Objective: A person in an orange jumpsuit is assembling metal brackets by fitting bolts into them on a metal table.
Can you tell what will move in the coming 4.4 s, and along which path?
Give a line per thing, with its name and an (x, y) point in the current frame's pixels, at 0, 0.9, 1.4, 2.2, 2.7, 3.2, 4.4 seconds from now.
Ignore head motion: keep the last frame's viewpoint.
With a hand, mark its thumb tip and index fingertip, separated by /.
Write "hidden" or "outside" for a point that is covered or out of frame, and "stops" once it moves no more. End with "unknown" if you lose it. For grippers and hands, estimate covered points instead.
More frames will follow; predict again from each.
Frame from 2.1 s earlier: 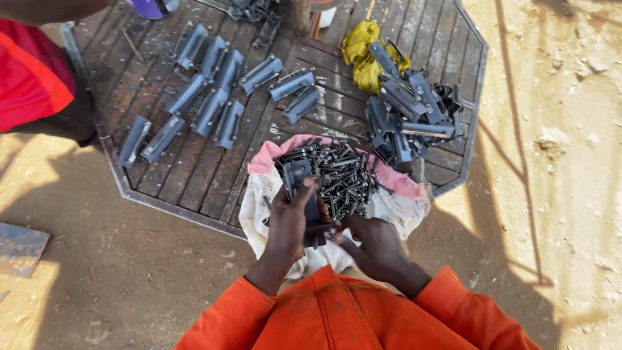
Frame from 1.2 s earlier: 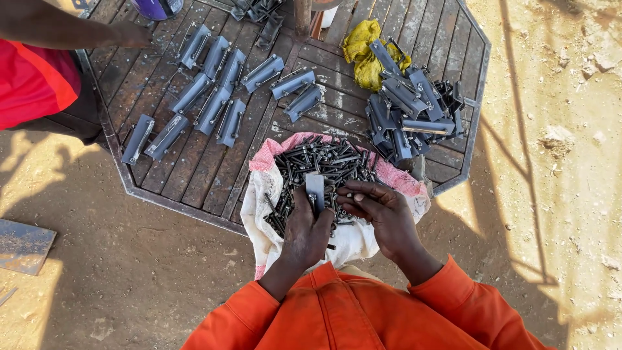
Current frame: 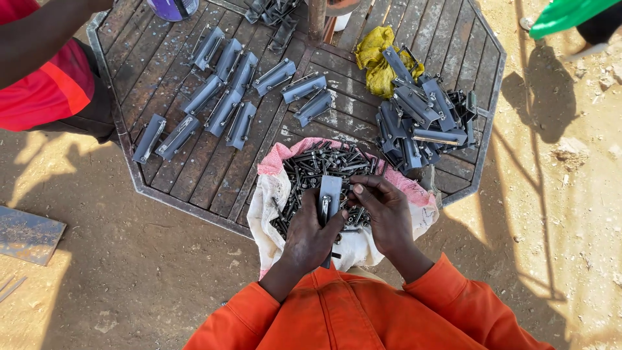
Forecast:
grey metal angle bracket with bolts: (329, 211) (332, 212) (337, 213) (340, 209) (352, 203) (354, 200) (297, 236)
left hand: (345, 210)/(325, 195) (343, 220)/(323, 191) (348, 223)/(329, 193) (353, 218)/(334, 191) (362, 214)/(345, 189) (365, 207)/(345, 185) (305, 218)/(297, 222)
right hand: (354, 188)/(353, 177) (367, 192)/(362, 192) (355, 211)/(358, 205) (362, 202)/(363, 192) (367, 193)/(369, 187) (383, 198)/(384, 201) (368, 213)/(372, 210)

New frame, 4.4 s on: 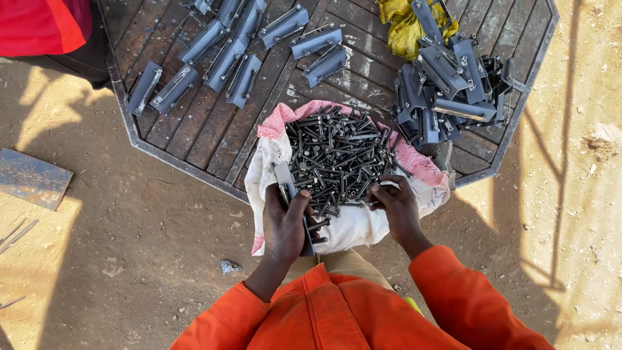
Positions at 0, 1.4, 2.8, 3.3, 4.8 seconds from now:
grey metal angle bracket with bolts: (293, 206) (275, 194) (286, 182) (326, 160) (422, 50)
left hand: (303, 188)/(294, 191) (292, 190)/(262, 173) (303, 181)/(277, 165) (343, 156)/(318, 144) (446, 46)/(438, 34)
right hand: (373, 187)/(378, 185) (307, 207)/(308, 236) (313, 211)/(319, 229) (357, 181)/(357, 210) (459, 160)/(445, 180)

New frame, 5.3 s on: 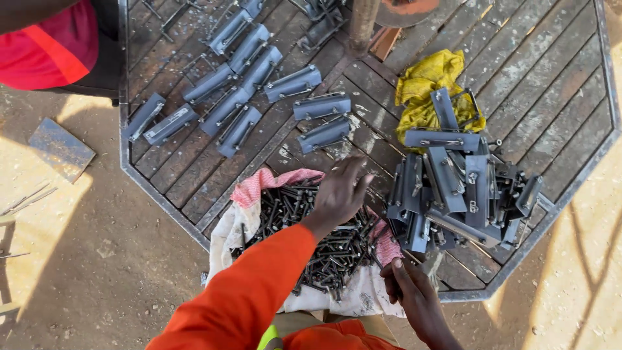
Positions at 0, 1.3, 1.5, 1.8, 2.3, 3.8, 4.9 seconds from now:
grey metal angle bracket with bolts: (322, 106) (322, 106) (325, 95) (281, 100) (238, 230) (242, 312) (228, 303)
left hand: (371, 175)/(364, 156) (323, 122)/(334, 96) (319, 117)/(327, 92) (293, 109)/(298, 94) (257, 211)/(276, 208) (259, 280)/(270, 271) (250, 269)/(255, 264)
right hand: (397, 260)/(381, 279) (338, 274)/(318, 285) (337, 271)/(318, 283) (327, 269)/(309, 282) (332, 291)/(322, 304) (359, 268)/(371, 256) (362, 266)/(367, 258)

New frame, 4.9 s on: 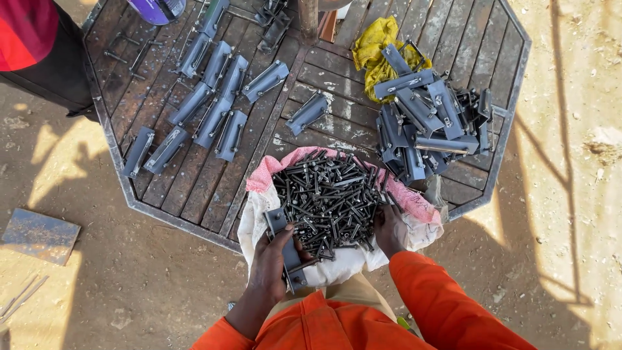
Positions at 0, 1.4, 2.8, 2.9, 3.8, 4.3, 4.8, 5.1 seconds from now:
grey metal angle bracket with bolts: (286, 249) (297, 236) (296, 237) (296, 239) (297, 239) (303, 228) (306, 234) (304, 236)
left hand: (292, 224)/(293, 223) (307, 215)/(312, 208) (307, 214)/(312, 215) (308, 214)/(316, 218) (309, 215)/(320, 219) (317, 209)/(322, 196) (317, 213)/(323, 197) (317, 220)/(325, 208)
right hand: (378, 217)/(380, 208) (330, 225)/(327, 221) (330, 229)/(331, 218) (332, 229)/(335, 218) (334, 226)/(334, 220) (345, 219)/(342, 220) (335, 225)/(339, 227) (337, 224)/(335, 235)

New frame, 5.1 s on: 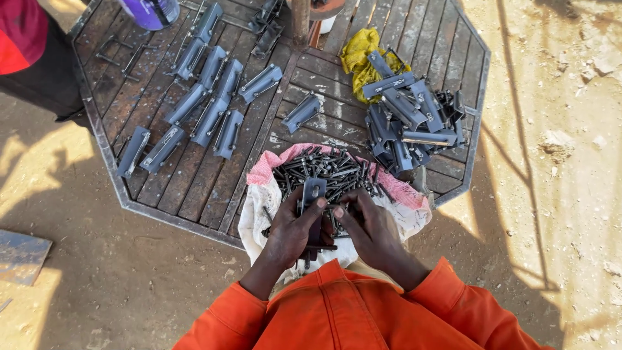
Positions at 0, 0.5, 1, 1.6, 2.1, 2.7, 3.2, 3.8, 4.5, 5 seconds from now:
grey metal angle bracket with bolts: (312, 218) (318, 219) (315, 221) (305, 217) (300, 223) (306, 222) (300, 217) stops
left hand: (324, 200)/(328, 192) (329, 204)/(331, 192) (325, 203)/(327, 190) (308, 196)/(310, 190) (303, 197)/(307, 195) (311, 197)/(314, 194) (302, 193)/(307, 193) (303, 194)/(306, 190) stops
right hand: (341, 204)/(338, 217) (349, 197)/(344, 229) (357, 206)/(345, 218) (342, 237)/(334, 229) (333, 246)/(333, 235) (335, 232)/(338, 254) (330, 241)/(329, 245) (329, 244)/(329, 231) (333, 226)/(329, 256) (320, 253)/(328, 239)

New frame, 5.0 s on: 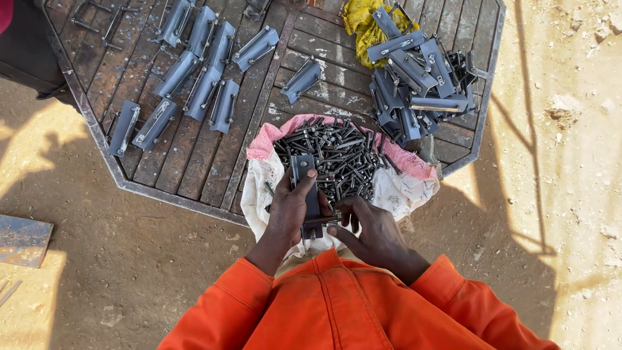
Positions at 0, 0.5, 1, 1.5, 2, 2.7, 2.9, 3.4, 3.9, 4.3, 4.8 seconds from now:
grey metal angle bracket with bolts: (307, 195) (307, 194) (303, 189) (302, 184) (301, 186) (294, 191) (295, 192) (292, 192) (295, 197) (292, 200) (290, 202)
left hand: (313, 171)/(314, 165) (314, 170)/(310, 163) (310, 165)/(313, 163) (308, 159)/(310, 159) (305, 159)/(300, 159) (297, 168)/(297, 172) (299, 169)/(298, 173) (295, 169)/(295, 173) (299, 174)/(300, 178) (295, 177)/(295, 182) (292, 179)/(292, 184)
right hand: (330, 226)/(337, 212) (332, 233)/(336, 215) (330, 218)/(334, 216) (317, 223)/(326, 222) (342, 225)/(344, 224) (324, 217)/(330, 216) (318, 206)/(317, 204) (330, 225)/(333, 221) (325, 221)/(332, 216) (325, 221)/(332, 217) (330, 211)/(336, 212)

